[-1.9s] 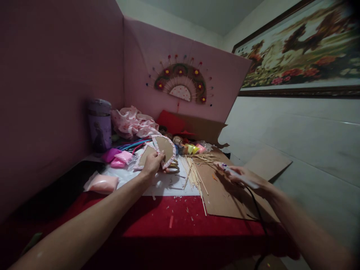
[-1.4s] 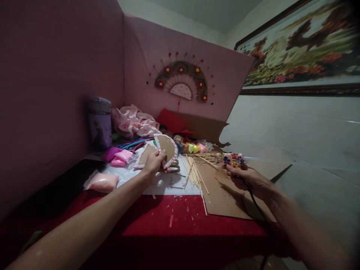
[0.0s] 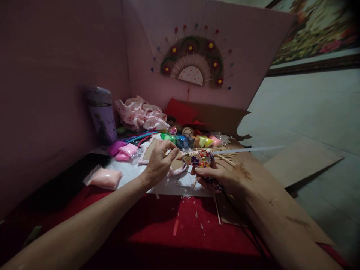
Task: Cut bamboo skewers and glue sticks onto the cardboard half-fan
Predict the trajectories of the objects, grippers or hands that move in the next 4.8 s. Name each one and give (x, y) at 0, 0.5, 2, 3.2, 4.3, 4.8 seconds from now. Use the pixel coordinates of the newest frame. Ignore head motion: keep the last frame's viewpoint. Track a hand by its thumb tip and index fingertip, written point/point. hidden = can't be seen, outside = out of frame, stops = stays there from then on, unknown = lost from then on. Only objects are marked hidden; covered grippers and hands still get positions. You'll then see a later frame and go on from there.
floral-patterned hot glue gun: (200, 160) (215, 147) (225, 146) (205, 155) stops
left hand: (177, 149)/(176, 154) (174, 147)/(172, 153) outside (188, 152)/(187, 155) (182, 146)/(181, 150) (190, 156)/(190, 159)
right hand: (195, 169)/(198, 177) (211, 151)/(205, 155) (217, 146)/(216, 157) (197, 164)/(199, 175) (194, 167)/(200, 177) (196, 165)/(199, 174)

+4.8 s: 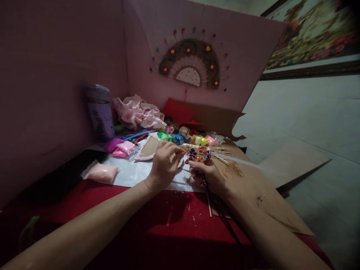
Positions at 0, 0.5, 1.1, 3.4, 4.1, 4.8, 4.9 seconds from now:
floral-patterned hot glue gun: (197, 154) (197, 155) (196, 155) (208, 149) (203, 151) stops
left hand: (185, 152)/(185, 156) (187, 157)/(185, 158) (184, 156)/(183, 159) outside (180, 151)/(182, 147) (178, 150)/(179, 153) (179, 151)/(180, 154)
right hand: (190, 161)/(193, 170) (189, 163)/(192, 171) (187, 164)/(192, 174) (200, 155)/(199, 159) (195, 158)/(195, 166) stops

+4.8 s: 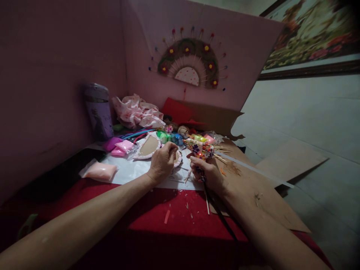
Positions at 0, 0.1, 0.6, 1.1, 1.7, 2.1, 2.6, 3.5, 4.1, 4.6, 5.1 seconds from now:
left hand: (176, 149)/(178, 152) (177, 150)/(179, 153) (181, 154)/(182, 156) (182, 153)/(182, 154) (181, 153)/(181, 156) (180, 153)/(181, 156) (175, 148)/(177, 152) (179, 169)/(178, 174) (188, 162)/(184, 160) (190, 159)/(186, 161) (191, 163)/(186, 162)

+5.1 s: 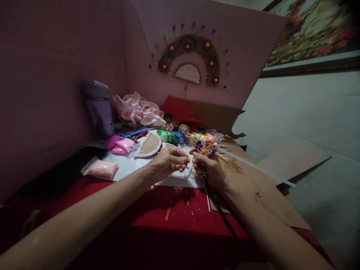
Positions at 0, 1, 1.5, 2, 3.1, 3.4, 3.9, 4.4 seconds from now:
floral-patterned hot glue gun: (204, 146) (203, 148) (203, 148) (203, 148) (200, 142) (190, 141) (200, 138) (205, 144)
pink-edged cardboard half-fan: (179, 157) (179, 157) (179, 157) (179, 157) (179, 157) (173, 143) (179, 130) (174, 121)
pink-edged cardboard half-fan: (149, 145) (149, 145) (149, 145) (149, 145) (139, 151) (149, 155) stops
right hand: (194, 153)/(193, 158) (194, 153)/(196, 162) (193, 154)/(197, 164) (193, 153)/(194, 162) (191, 143)/(189, 142) (183, 143)/(182, 146) (190, 141)/(186, 138) (193, 149)/(187, 147)

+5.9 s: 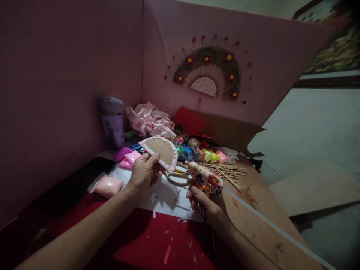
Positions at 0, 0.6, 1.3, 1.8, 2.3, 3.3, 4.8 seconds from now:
floral-patterned hot glue gun: (205, 179) (195, 187) (194, 187) (195, 187) (194, 187) (194, 187) (196, 185)
right hand: (194, 187)/(188, 189) (185, 195)/(184, 211) (184, 195)/(187, 216) (183, 195)/(187, 215) stops

